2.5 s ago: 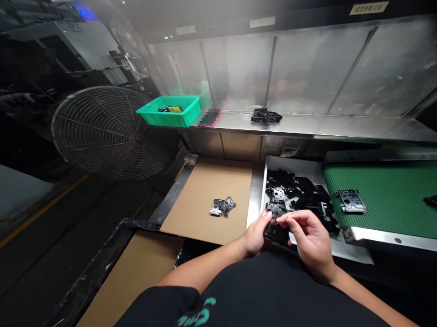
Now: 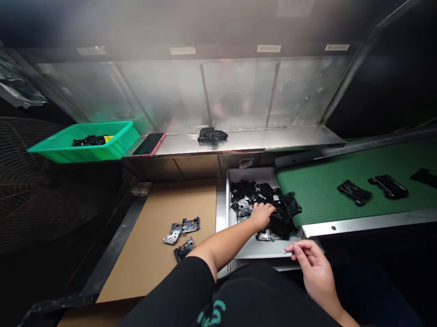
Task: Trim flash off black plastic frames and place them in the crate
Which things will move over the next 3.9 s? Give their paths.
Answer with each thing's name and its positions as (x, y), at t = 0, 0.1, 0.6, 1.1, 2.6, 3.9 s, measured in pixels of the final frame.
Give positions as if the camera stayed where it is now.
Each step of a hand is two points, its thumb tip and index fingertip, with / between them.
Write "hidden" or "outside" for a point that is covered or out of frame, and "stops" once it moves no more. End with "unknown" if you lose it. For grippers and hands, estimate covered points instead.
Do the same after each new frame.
small trimming blade: (286, 251) (286, 250) (262, 244) (242, 260) (237, 240) (260, 229)
black plastic frame: hidden (262, 217) (251, 245) (232, 252) (235, 254) (206, 236)
left hand: (269, 218)/(277, 212) (263, 222)/(271, 214) (250, 243)/(251, 227) (215, 239)/(235, 229) (218, 236)/(244, 230) (203, 226)/(207, 221)
right hand: (294, 246)/(292, 248) (294, 245)/(292, 247) (269, 239)/(268, 241) (249, 251)/(248, 252) (242, 241)/(241, 245) (265, 224)/(265, 225)

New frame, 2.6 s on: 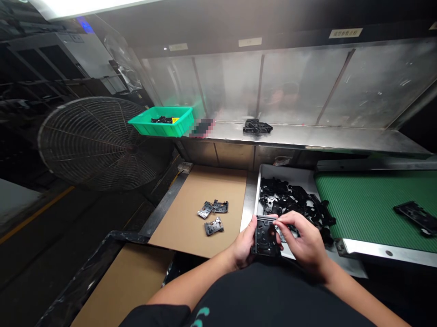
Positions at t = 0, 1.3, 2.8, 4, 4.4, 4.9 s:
small trimming blade: (274, 223) (295, 222) (295, 229) (267, 226) stops
black plastic frame: (266, 236) (236, 216) (216, 208) stops
black plastic frame: hidden hidden (270, 222) (257, 241) stops
left hand: (255, 214)/(277, 217) (236, 206)/(238, 203) (265, 206)/(279, 217) (248, 210)/(274, 222) (247, 211)/(275, 223) (247, 211)/(273, 227)
right hand: (278, 225)/(277, 228) (302, 218)/(301, 220) (302, 225)/(300, 226) (276, 224)/(275, 227) (275, 225)/(275, 227) (270, 227)/(270, 230)

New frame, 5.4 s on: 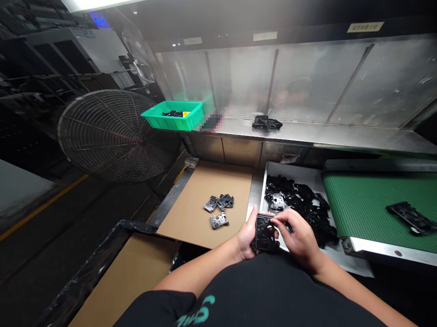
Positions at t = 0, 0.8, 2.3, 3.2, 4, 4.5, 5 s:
small trimming blade: (271, 222) (284, 222) (314, 247) (310, 241) (273, 234) (267, 233) (266, 235)
black plastic frame: (266, 233) (257, 224) (224, 206) stops
black plastic frame: hidden hidden (279, 199) (288, 213) (275, 236) (273, 235) (273, 233)
left hand: (254, 205)/(275, 220) (245, 197)/(266, 210) (284, 208)/(281, 201) (285, 197)/(293, 206) (267, 210)/(287, 222) (265, 209)/(286, 222) (269, 208)/(284, 227)
right hand: (277, 222)/(275, 226) (293, 220)/(292, 221) (322, 240)/(320, 245) (317, 235)/(315, 238) (278, 236)/(278, 240) (271, 235)/(271, 238) (269, 236)/(269, 239)

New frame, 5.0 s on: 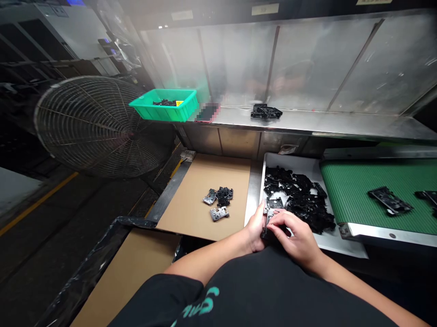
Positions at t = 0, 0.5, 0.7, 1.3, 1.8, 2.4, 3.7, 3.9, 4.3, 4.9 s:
small trimming blade: (268, 225) (275, 220) (274, 219) (279, 225) (295, 219) (311, 217) (279, 226) (280, 224) (285, 223) (299, 222)
black plastic frame: (274, 223) (274, 222) (274, 222) (226, 194) (230, 201) (230, 201) (230, 201) (230, 201) hidden hidden
black plastic frame: hidden hidden hidden hidden hidden (304, 191) (275, 227) (274, 228) (222, 195) (219, 193)
left hand: (269, 199)/(285, 217) (268, 196)/(288, 210) (266, 196)/(286, 209) (230, 191)/(226, 186) (290, 205)/(301, 196) (305, 200)/(309, 192) (266, 199)/(282, 211) (267, 198)/(284, 212) (215, 179)/(225, 184) (287, 200)/(290, 190)
right hand: (271, 226)/(271, 230) (280, 221)/(278, 222) (280, 219)/(278, 219) (283, 225)/(281, 227) (300, 224)/(295, 220) (318, 221)/(311, 219) (285, 224)/(284, 227) (287, 223)/(286, 225) (291, 220)/(290, 222) (306, 219)/(304, 221)

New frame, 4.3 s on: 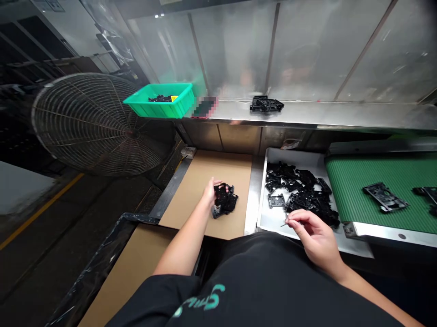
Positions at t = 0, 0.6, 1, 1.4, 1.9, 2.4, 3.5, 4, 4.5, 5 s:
small trimming blade: (284, 223) (299, 223) (317, 223) (318, 213) (291, 219) (274, 222) (280, 218) (292, 218) (311, 221) (313, 218)
black plastic frame: hidden hidden (308, 201) (298, 211) (280, 224) (275, 234) (282, 229) (293, 225) (305, 236) (282, 227)
left hand: (214, 176)/(225, 181) (288, 197)/(292, 186) (310, 208)/(312, 190) (291, 194)/(313, 204) (262, 200)/(293, 214) (255, 209)/(281, 232) (262, 206)/(291, 227) (275, 208)/(309, 226) (278, 212)/(313, 239) (274, 216)/(285, 215)
right hand: (290, 221)/(289, 222) (306, 219)/(304, 221) (324, 221)/(322, 223) (327, 214)/(326, 215) (302, 222)/(300, 224) (282, 220)/(281, 221) (288, 214)/(286, 214) (297, 219)/(296, 224) (322, 217)/(320, 219) (321, 215)/(317, 218)

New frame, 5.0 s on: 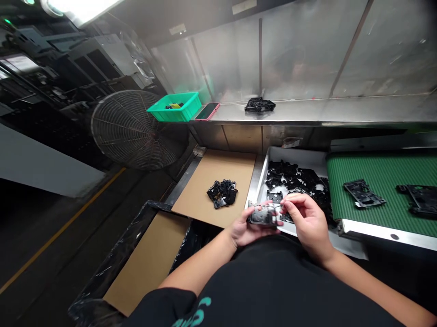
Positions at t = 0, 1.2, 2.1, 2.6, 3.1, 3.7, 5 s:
small trimming blade: (280, 205) (320, 220) (317, 200) (307, 196) (320, 205) (336, 221) (310, 204)
black plastic frame: hidden (306, 199) (353, 183) (317, 165) (238, 175) (257, 169) (257, 169)
black plastic frame: hidden hidden hidden hidden hidden (308, 201) (293, 217)
left hand: (256, 204)/(271, 206) (307, 213)/(301, 195) (287, 189)/(311, 197) (279, 187)/(295, 194) (229, 177)/(223, 173) (296, 207)/(313, 193) (286, 194)/(308, 201)
right hand: (286, 202)/(286, 205) (326, 216)/(324, 217) (328, 201)/(326, 203) (316, 197)/(315, 199) (326, 203)/(325, 204) (343, 220)/(341, 221) (318, 204)/(317, 207)

